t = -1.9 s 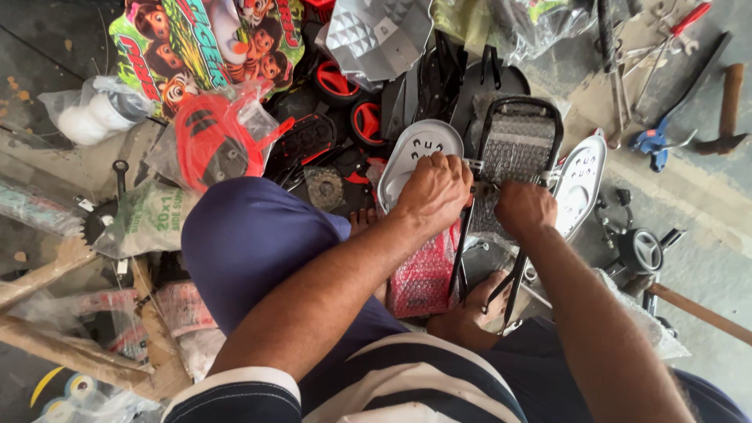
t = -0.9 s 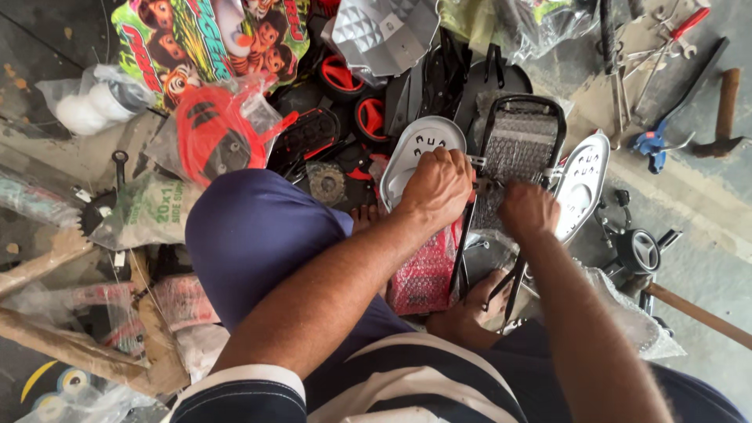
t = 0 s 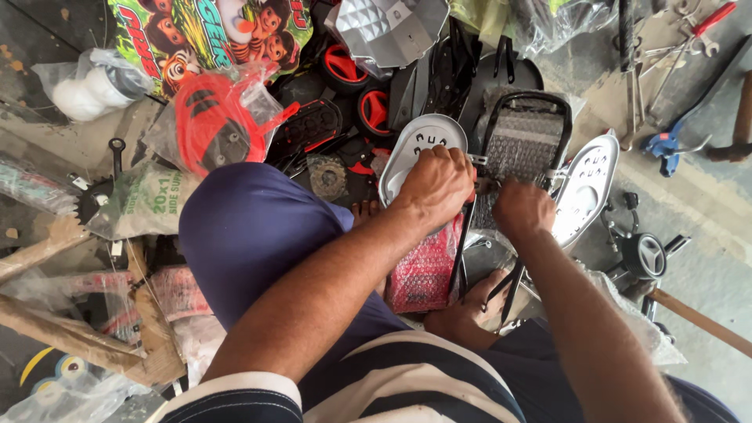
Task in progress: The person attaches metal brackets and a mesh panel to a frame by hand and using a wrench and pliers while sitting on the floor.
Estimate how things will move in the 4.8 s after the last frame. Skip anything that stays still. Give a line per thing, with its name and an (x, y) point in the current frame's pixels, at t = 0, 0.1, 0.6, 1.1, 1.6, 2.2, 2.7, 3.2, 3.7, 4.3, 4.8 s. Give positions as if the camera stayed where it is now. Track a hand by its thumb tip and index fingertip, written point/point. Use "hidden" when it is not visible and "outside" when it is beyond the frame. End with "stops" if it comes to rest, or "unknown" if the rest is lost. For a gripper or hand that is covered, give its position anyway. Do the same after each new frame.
small silver wrench: hidden hidden (499, 196) (495, 202) (501, 201) (501, 210) (511, 208) (520, 205) (522, 200) (511, 197) (504, 204)
left hand: (466, 191)/(443, 166) (468, 192)/(443, 167) (457, 181)/(443, 159) (465, 189)/(442, 165) (463, 187)/(445, 165) (472, 191)/(442, 165) (466, 189)/(443, 160) (472, 196)/(445, 162) (463, 183)/(449, 171) (456, 187)/(449, 165) (450, 180)/(443, 172)
right hand: (508, 190)/(508, 192) (503, 190)/(503, 195) (500, 197)/(504, 200) (497, 204)/(497, 204) (503, 203)/(504, 203) (499, 217)/(501, 210) (533, 229)/(519, 227) (530, 221)/(523, 213) (536, 211)/(525, 205) (518, 208)/(515, 204) (517, 206)/(515, 207)

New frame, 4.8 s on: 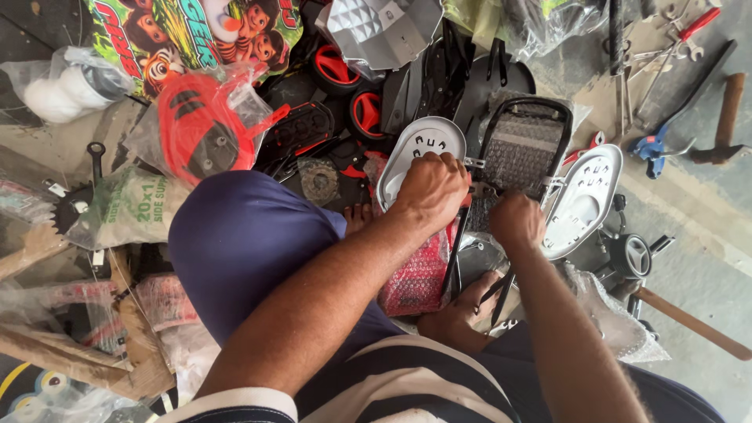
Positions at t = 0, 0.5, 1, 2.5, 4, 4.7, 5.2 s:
left hand: (440, 176)/(433, 168) (459, 195)/(431, 171) (441, 176)/(430, 169) (440, 182)/(438, 162) (437, 194)/(434, 174) (441, 187)/(442, 165) (446, 186)/(458, 163)
right hand: (504, 201)/(502, 202) (487, 213)/(483, 210) (502, 206)/(500, 206) (505, 200)/(508, 204) (495, 207)/(492, 209) (490, 204)/(486, 210) (490, 206)/(484, 208)

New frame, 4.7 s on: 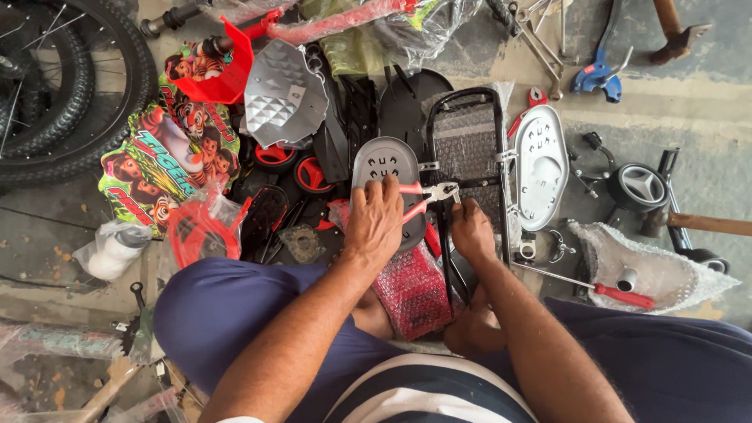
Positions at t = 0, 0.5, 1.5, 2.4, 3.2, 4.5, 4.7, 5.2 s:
black metal bicycle carrier frame with grey footrests: (472, 179) (472, 177) (467, 177) (469, 173) (459, 172) (461, 168) (463, 167) (457, 174)
red-handled pliers: (425, 195) (431, 195) (431, 195) (435, 191) (423, 189) (424, 191) (428, 193) (422, 175)
left hand: (393, 212)/(387, 193) (396, 209)/(397, 186) (407, 205)/(392, 182) (400, 209)/(383, 187) (391, 211)/(378, 184) (409, 204)/(382, 188) (417, 205)/(382, 192) (411, 214)/(409, 185)
right hand: (459, 203)/(462, 208) (459, 204)/(459, 208) (473, 200)/(474, 203) (473, 188)/(478, 189) (462, 187)/(474, 190) (455, 187)/(464, 195) (453, 189)/(457, 196) (457, 195)/(445, 209)

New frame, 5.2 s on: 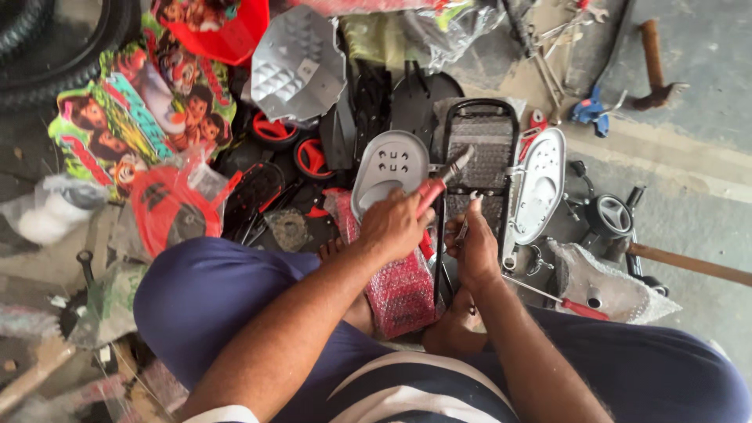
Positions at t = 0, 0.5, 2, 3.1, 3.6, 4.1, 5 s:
black metal bicycle carrier frame with grey footrests: (477, 186) (486, 196) (472, 175) outside outside outside hidden
red-handled pliers: (439, 181) (580, 244) hidden (562, 316) stops
small silver wrench: (468, 216) (583, 216) hidden (594, 274) stops
left hand: (430, 218)/(431, 189) (463, 224)/(440, 204) (489, 206)/(483, 169) (469, 241)/(474, 221) (470, 240)/(472, 223) (498, 264)/(503, 246) (452, 172)/(444, 143)
right hand: (474, 206)/(459, 219) (576, 225)/(589, 227) (618, 393)/(651, 365) outside outside outside (447, 260)/(458, 238)

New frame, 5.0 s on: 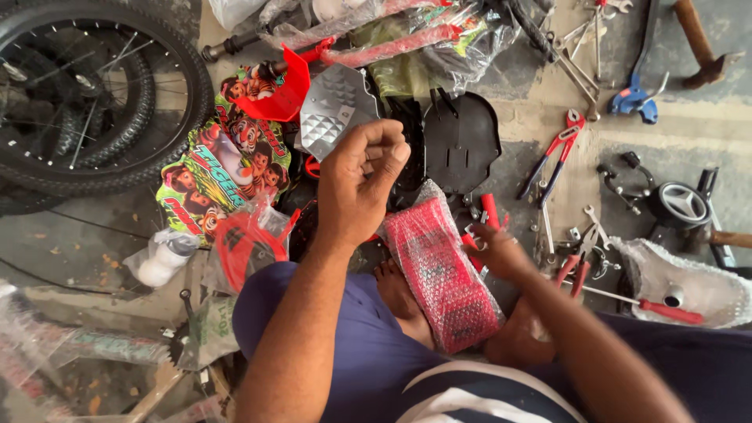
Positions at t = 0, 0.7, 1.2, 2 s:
red seat pad in bubble wrap: (439, 273) (437, 275) (545, 191) (514, 149)
left hand: (405, 147)/(399, 129) (385, 130)/(383, 115) (346, 118)/(347, 108) (359, 155)/(362, 141)
right hand: (461, 246)/(470, 226) (433, 283)/(449, 246) (541, 222)/(529, 203) (410, 138)/(405, 105)

